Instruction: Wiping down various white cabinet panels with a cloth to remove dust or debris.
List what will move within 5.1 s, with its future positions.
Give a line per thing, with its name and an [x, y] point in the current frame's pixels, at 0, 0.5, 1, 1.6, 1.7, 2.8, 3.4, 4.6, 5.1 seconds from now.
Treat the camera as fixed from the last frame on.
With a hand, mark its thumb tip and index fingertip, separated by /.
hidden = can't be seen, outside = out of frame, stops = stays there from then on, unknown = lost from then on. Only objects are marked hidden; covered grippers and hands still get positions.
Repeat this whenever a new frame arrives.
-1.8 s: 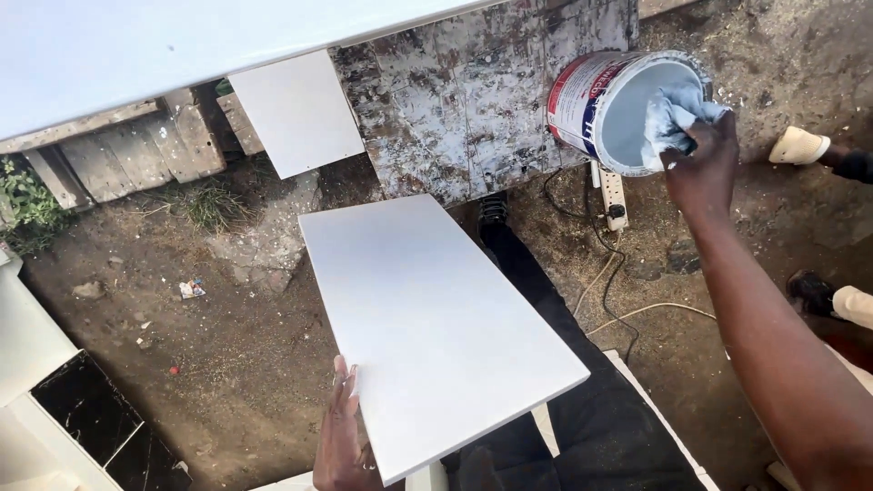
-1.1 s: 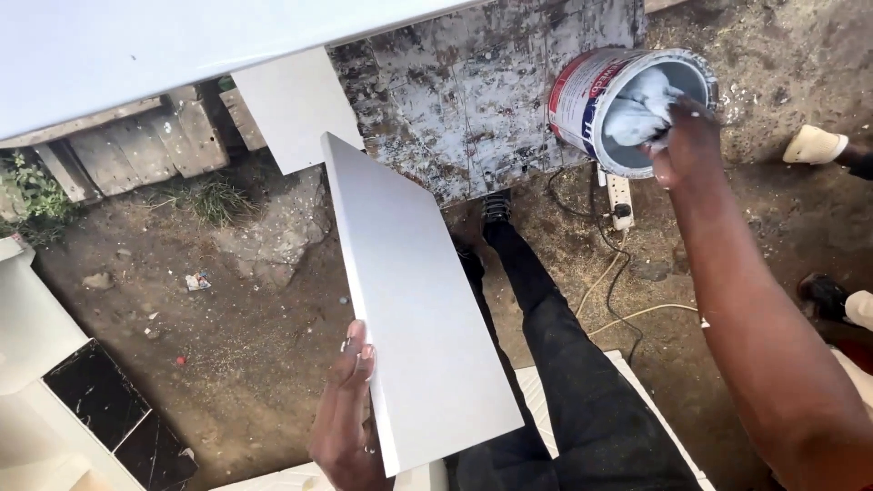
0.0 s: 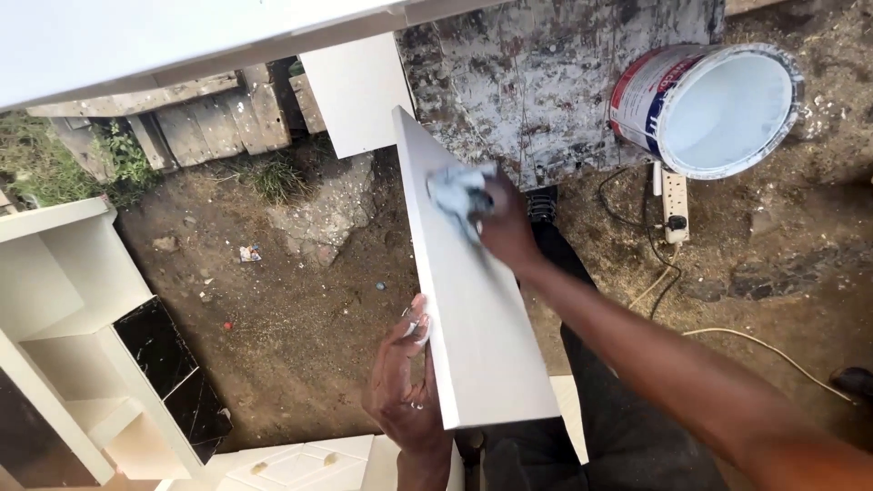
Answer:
white rectangular cabinet panel: [467, 280] [421, 276] [420, 277] [434, 301] [425, 302] [440, 300] [429, 289] [390, 279] [395, 277]
crumpled pale blue-white cloth: [460, 195] [442, 367] [424, 333] [400, 195] [423, 304] [400, 180] [469, 350] [398, 343] [728, 204]
left hand: [423, 334]/[427, 330] [370, 328]/[355, 322] [387, 338]/[369, 328] [389, 360]/[384, 352] [384, 366]/[375, 352] [428, 366]/[429, 355] [410, 352]/[410, 348] [325, 289]/[336, 290] [327, 304]/[318, 302]
right hand: [470, 220]/[462, 194] [474, 378]/[438, 365] [457, 340]/[415, 320] [420, 206]/[406, 180] [446, 312]/[415, 292] [429, 195]/[403, 180] [496, 372]/[463, 342] [451, 376]/[427, 374] [734, 228]/[734, 215]

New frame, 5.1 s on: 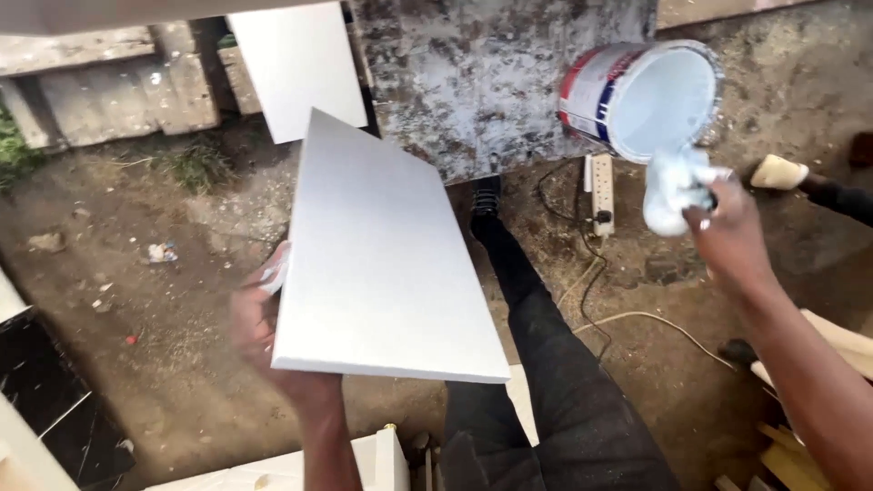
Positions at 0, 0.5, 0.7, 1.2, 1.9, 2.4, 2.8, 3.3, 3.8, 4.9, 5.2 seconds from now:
white rectangular cabinet panel: [378, 252] [381, 267] [389, 260] [374, 273] [384, 250] [386, 262] [372, 263] [377, 266] [386, 261] [362, 272] [359, 279]
crumpled pale blue-white cloth: [677, 188] [660, 90] [638, 94] [663, 108] [574, 212] [429, 161] [463, 364] [393, 248] [367, 132] [465, 235] [513, 405]
left hand: [301, 282]/[290, 281] [277, 324]/[280, 291] [294, 300]/[280, 283] [273, 307]/[265, 287] [290, 285]/[295, 294] [301, 296]/[300, 296] [296, 303]/[287, 297] [284, 298]/[293, 325] [305, 310]/[293, 295] [306, 298]/[293, 292] [313, 299]/[300, 298]
right hand: [684, 209]/[681, 199] [656, 128]/[658, 115] [628, 112]/[650, 70] [685, 80]/[649, 71] [589, 235]/[551, 227] [441, 176]/[436, 152] [488, 370]/[469, 355] [416, 262]/[390, 233] [385, 147]/[369, 128] [480, 260]/[465, 236] [546, 414]/[508, 395]

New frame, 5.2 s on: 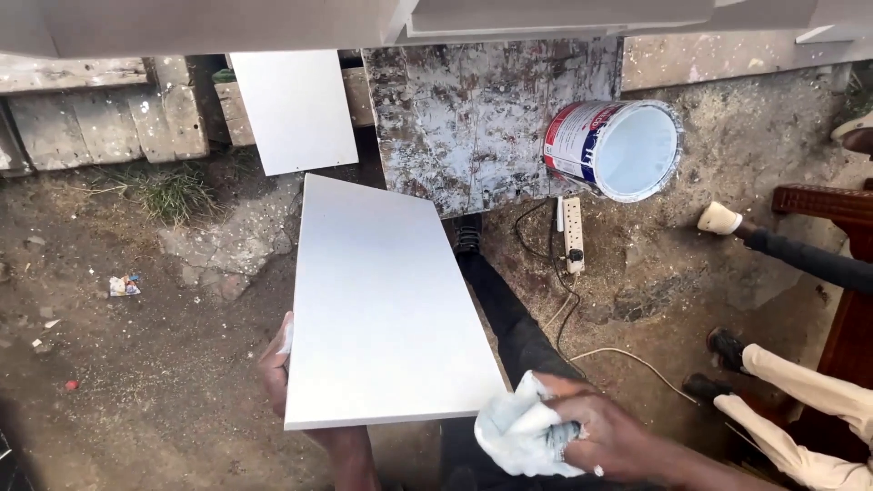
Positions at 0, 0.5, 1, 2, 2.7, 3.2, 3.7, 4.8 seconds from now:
white rectangular cabinet panel: [382, 300] [376, 291] [399, 315] [417, 293] [436, 303] [421, 296] [419, 307] [403, 304]
crumpled pale blue-white cloth: [525, 430] [457, 353] [525, 313] [465, 400] [403, 121] [445, 106] [465, 193] [470, 372]
left hand: [335, 320]/[323, 318] [366, 309]/[347, 294] [389, 324]/[344, 303] [439, 329]/[419, 327] [439, 338]/[420, 328] [442, 337]/[434, 321] [452, 342]/[447, 324] [426, 322]/[417, 327]
right hand: [558, 436]/[518, 420] [468, 396]/[453, 369] [549, 342]/[522, 327] [525, 410]/[485, 406] [423, 125]/[401, 108] [457, 110]/[458, 76] [488, 207]/[460, 185] [460, 372]/[458, 370]

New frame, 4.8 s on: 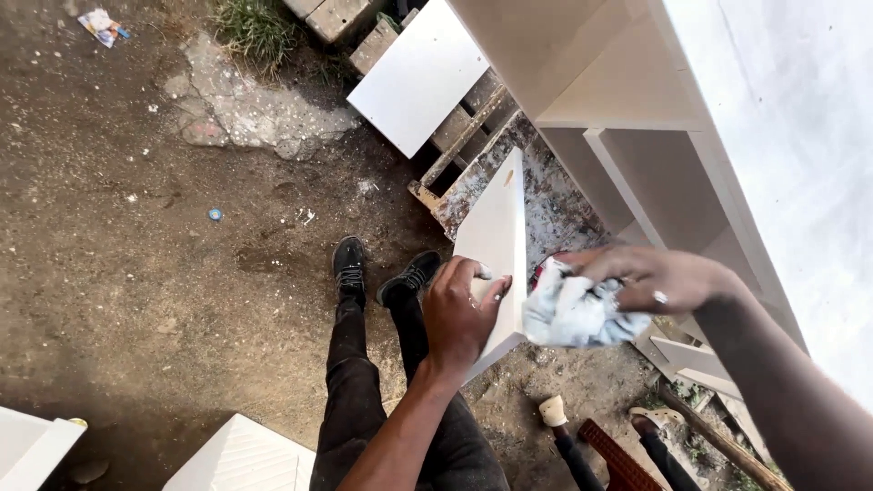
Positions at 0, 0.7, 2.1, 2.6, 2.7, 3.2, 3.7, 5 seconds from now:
white rectangular cabinet panel: [494, 256] [497, 263] hidden hidden hidden [433, 355] [523, 403] [720, 392]
crumpled pale blue-white cloth: [578, 308] [579, 340] outside outside outside outside outside outside
left hand: [499, 279]/[484, 279] [462, 296]/[457, 306] unknown
right hand: [585, 300]/[552, 308] [600, 346]/[593, 319] outside outside outside outside outside outside

